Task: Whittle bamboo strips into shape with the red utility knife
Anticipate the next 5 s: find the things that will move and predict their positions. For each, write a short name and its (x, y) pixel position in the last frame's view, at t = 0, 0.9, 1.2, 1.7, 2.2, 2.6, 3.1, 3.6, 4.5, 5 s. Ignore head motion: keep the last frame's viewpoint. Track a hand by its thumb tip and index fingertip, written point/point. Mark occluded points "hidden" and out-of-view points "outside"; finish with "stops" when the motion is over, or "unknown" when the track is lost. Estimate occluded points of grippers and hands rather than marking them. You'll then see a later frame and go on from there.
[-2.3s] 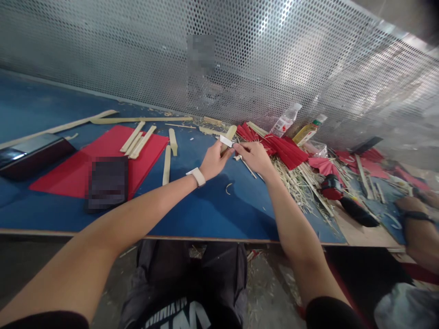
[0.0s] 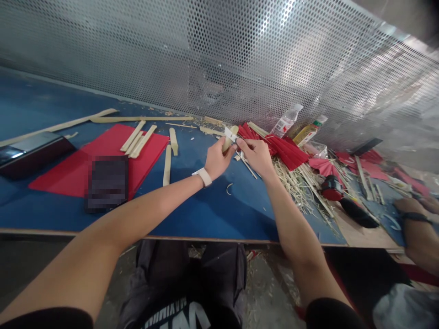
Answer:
red utility knife: (237, 140) (256, 129) (252, 131) (238, 140) (239, 143) (238, 139) (250, 131) (239, 141) (240, 138) (255, 130)
round-tipped bamboo strip: (229, 141) (231, 141) (230, 139) (231, 140) (232, 141) (231, 140) (240, 150) (231, 140) (233, 140) (236, 143)
left hand: (236, 145)/(225, 151) (243, 144)/(232, 155) (235, 138)/(235, 140) (237, 145)/(235, 140) (237, 146)/(235, 142) (238, 143)/(232, 145) (254, 151)/(234, 156) (239, 145)/(234, 143) (240, 143)/(230, 150) (250, 149)/(233, 155)
right hand: (235, 136)/(239, 154) (256, 127)/(246, 145) (252, 128)/(246, 146) (236, 136)/(242, 155) (236, 138)/(243, 155) (238, 135)/(243, 153) (250, 125)/(247, 146) (237, 137)/(245, 155) (239, 135)/(245, 153) (254, 125)/(251, 145)

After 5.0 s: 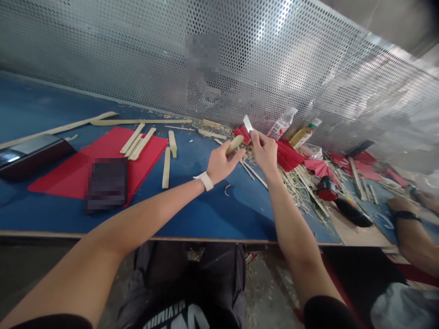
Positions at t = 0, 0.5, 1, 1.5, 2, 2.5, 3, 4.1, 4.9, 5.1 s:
red utility knife: (252, 133) (235, 144) (233, 148) (234, 147) (237, 138) (235, 147) (234, 145) (235, 147) (237, 141) (237, 140)
left hand: (247, 150)/(231, 157) (237, 150)/(229, 148) (234, 152)/(232, 152) (234, 152)/(229, 154) (236, 144)/(228, 152) (236, 152)/(231, 154) (233, 150)/(231, 151) (235, 151)/(230, 153) (237, 147)/(229, 152) (239, 146)/(228, 153)
right hand: (251, 127)/(249, 147) (234, 141)/(239, 157) (231, 143)/(239, 160) (231, 143)/(242, 159) (236, 135)/(237, 152) (232, 143)/(237, 158) (232, 141)/(239, 158) (233, 143)/(236, 157) (236, 139)/(237, 153) (237, 137)/(238, 152)

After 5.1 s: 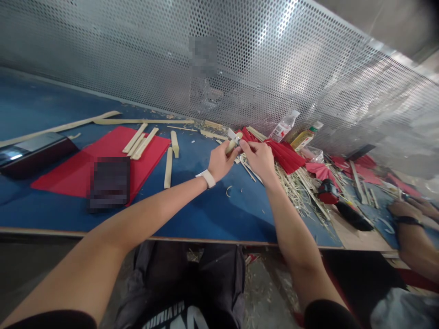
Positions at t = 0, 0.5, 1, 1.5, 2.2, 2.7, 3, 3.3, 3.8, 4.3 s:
red utility knife: (239, 142) (240, 141) (254, 135) (248, 141) (264, 143) (269, 142) (267, 143) (261, 145) (258, 142) (242, 142)
round-tipped bamboo strip: (233, 144) (232, 144) (228, 141) (228, 141) (247, 143) (251, 141) (249, 142) (238, 146) (235, 133) (233, 129)
left hand: (241, 147)/(230, 154) (240, 147)/(228, 154) (234, 147)/(227, 152) (232, 149)/(228, 150) (216, 139)/(223, 138) (218, 142)/(226, 129) (215, 145)/(224, 126) (225, 155)/(230, 138) (226, 150)/(228, 149) (229, 141)/(231, 147)
right hand: (240, 139)/(240, 153) (239, 138)/(241, 153) (255, 130)/(252, 150) (235, 142)/(239, 146) (251, 137)/(251, 138) (257, 136)/(255, 138) (255, 137)/(253, 138) (245, 138)/(245, 139) (242, 136)/(241, 137) (239, 140)/(235, 149)

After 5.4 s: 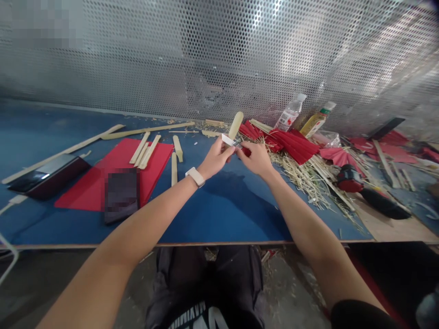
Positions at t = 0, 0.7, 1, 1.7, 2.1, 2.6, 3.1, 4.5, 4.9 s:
left hand: (238, 145)/(232, 141) (237, 146)/(231, 146) (236, 146)/(229, 148) (238, 152)/(228, 151) (239, 152)/(227, 157) (242, 149)/(230, 157) (240, 150)/(231, 154) (239, 148)/(231, 153) (234, 145)/(235, 146)

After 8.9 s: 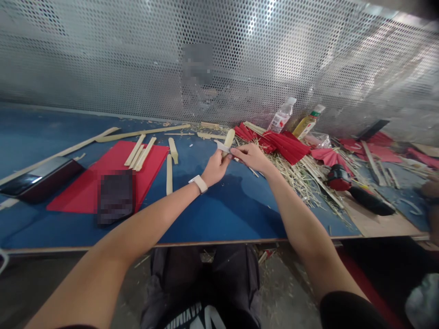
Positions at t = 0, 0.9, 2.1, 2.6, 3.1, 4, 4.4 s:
red utility knife: (231, 151) (231, 151) (232, 153) (234, 149) (234, 151) (259, 133) (234, 149)
right hand: (228, 149)/(237, 161) (228, 148)/(238, 161) (230, 155)/(234, 159) (231, 151)/(236, 154) (232, 152)/(236, 157) (255, 131)/(253, 140) (232, 148)/(237, 157)

